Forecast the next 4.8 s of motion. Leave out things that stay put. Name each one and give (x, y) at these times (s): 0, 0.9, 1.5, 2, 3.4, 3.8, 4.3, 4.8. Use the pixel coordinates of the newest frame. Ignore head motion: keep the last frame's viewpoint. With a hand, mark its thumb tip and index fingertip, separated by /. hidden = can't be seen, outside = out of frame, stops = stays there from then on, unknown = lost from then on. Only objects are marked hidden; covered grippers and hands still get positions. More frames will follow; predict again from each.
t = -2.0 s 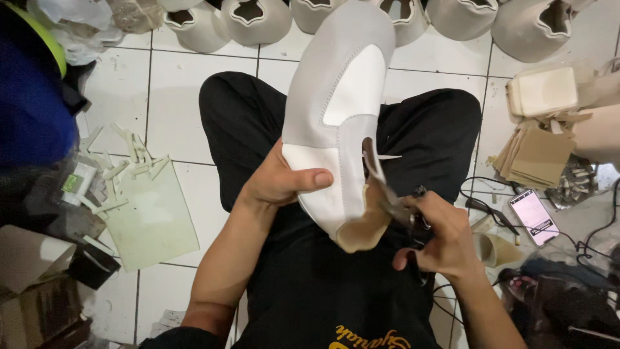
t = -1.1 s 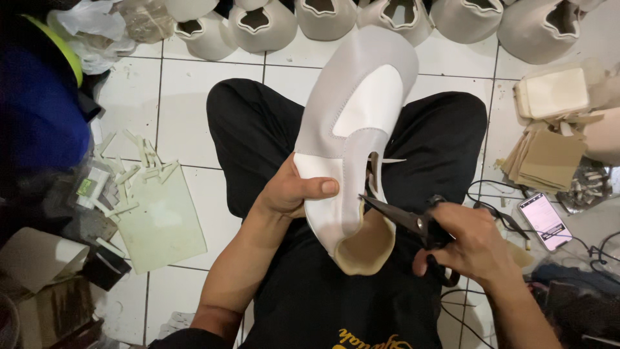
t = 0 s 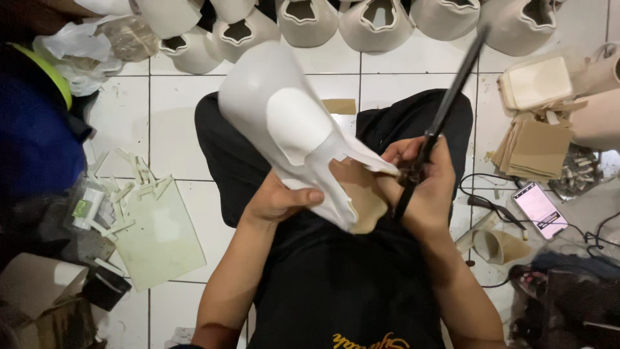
grey and white shoe upper: (302, 141) (351, 183) (334, 175) (328, 174) (327, 158) (347, 167) (354, 160) (350, 161)
large black scissors: (431, 136) (469, 102) (391, 163) (367, 154) (404, 235) (404, 223) (403, 214) (410, 212)
left hand: (323, 197)/(322, 148) (336, 173)/(337, 143) (326, 176)/(342, 172) (316, 175)/(330, 169) (306, 160)/(319, 162) (324, 169)/(338, 166) (323, 153)/(330, 130) (332, 161)/(334, 144)
right hand: (374, 172)/(409, 160) (427, 159)/(437, 137) (354, 184)/(392, 164) (373, 173)/(384, 157) (435, 239)/(406, 275) (438, 210)/(386, 267) (447, 192)/(395, 261) (445, 186)/(397, 254)

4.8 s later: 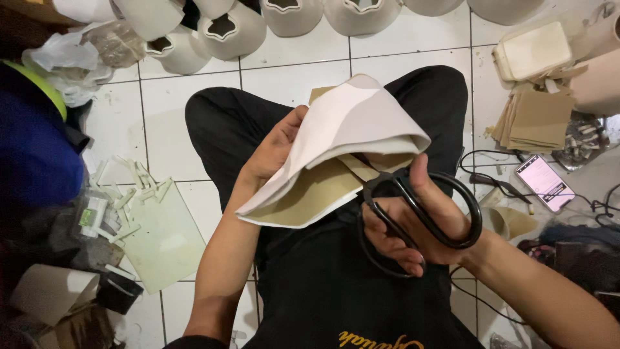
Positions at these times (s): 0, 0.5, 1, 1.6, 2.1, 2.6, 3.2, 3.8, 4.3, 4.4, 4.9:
grey and white shoe upper: (334, 147) (327, 139) (313, 107) (267, 92) (362, 113) (407, 133) (429, 111) (402, 69) (374, 71) (368, 76) (306, 122)
large black scissors: (397, 194) (391, 203) (374, 209) stops
left hand: (315, 149)/(317, 132) (305, 138)/(303, 118) (281, 106)/(277, 87) (246, 99)/(237, 80) (264, 101)/(267, 94) (358, 184)/(380, 144) (406, 161)/(406, 125) (327, 138)/(294, 101) (315, 160)/(309, 151) (314, 162)/(309, 153) (287, 140)/(293, 120)
right hand: (427, 164)/(385, 238) (394, 206)/(403, 243) (383, 230)/(397, 207) (340, 150)/(339, 127) (405, 127)/(385, 98) (423, 187)/(405, 148) (473, 161)/(471, 134) (399, 116)/(407, 86) (362, 139)/(383, 102) (361, 142)/(381, 106) (342, 123)/(365, 89)

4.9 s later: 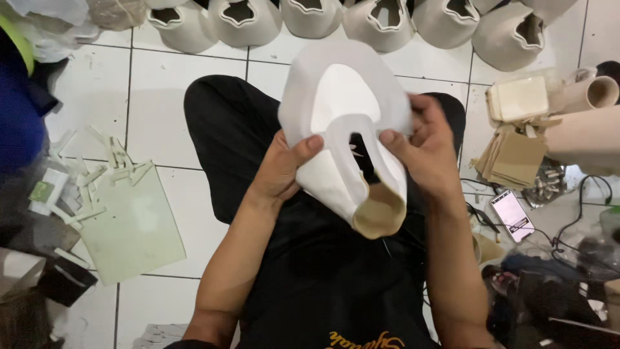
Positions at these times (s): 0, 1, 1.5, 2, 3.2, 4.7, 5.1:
grey and white shoe upper: (346, 131) (326, 156) (367, 147) (330, 145) (348, 110) (333, 105) (347, 118)
left hand: (326, 147)/(331, 126) (328, 156)/(328, 129) (319, 168)/(288, 132) (359, 123)/(329, 122) (366, 103)/(361, 88) unknown
right hand: (384, 139)/(408, 109) (442, 164)/(403, 143) (401, 139)/(372, 139) (404, 138)/(372, 148) (398, 117)/(369, 122) (349, 121)/(338, 121) (353, 125)/(344, 122)

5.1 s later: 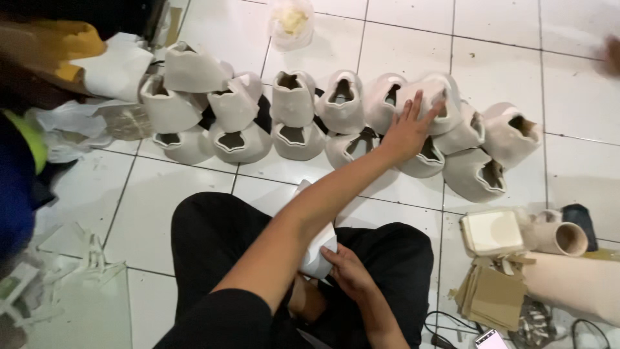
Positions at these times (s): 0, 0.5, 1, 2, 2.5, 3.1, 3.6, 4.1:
grey and white shoe upper: (318, 244) (302, 234) (299, 232) (299, 235) (300, 234) (310, 244) (300, 233) (297, 230)
pale grey shoe upper: (294, 99) (295, 100) (393, 50) (434, 97) stops
pale grey shoe upper: (194, 70) (194, 70) (194, 70) (190, 71) (191, 12) (364, 53) (302, 48) (302, 48)
pale grey shoe upper: (234, 103) (234, 103) (234, 103) (230, 105) (234, 48) (380, 72) (338, 57) (338, 57)
pale grey shoe upper: (170, 107) (170, 107) (170, 107) (170, 107) (170, 107) (170, 107) (177, 99) (298, 14)
left hand: (419, 133)/(439, 106) (301, 112)/(293, 83) (387, 70)/(383, 57) (232, 89)/(182, 58) (231, 64)/(183, 26) (379, 97)/(362, 52) (185, 110)/(164, 95) (298, 31)/(269, 25)

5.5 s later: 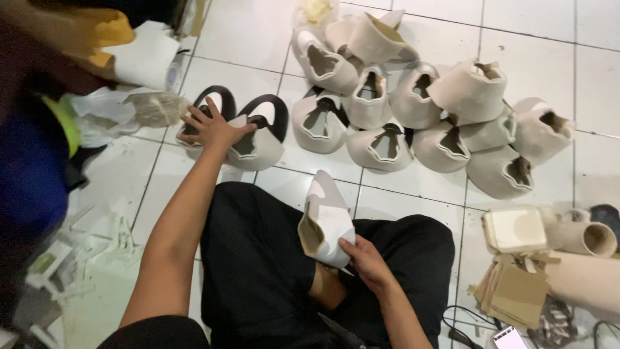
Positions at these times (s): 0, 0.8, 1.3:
grey and white shoe upper: (326, 223) (325, 222) (365, 318)
black-toed beige shoe upper: (208, 118) (207, 106) (307, 141)
black-toed beige shoe upper: (259, 133) (265, 113) (379, 179)
left hand: (257, 132)/(207, 105) (230, 124)/(221, 120) (343, 186)/(343, 170)
right hand: (341, 244)/(335, 238) (334, 243)/(334, 237) (378, 329)/(369, 309)

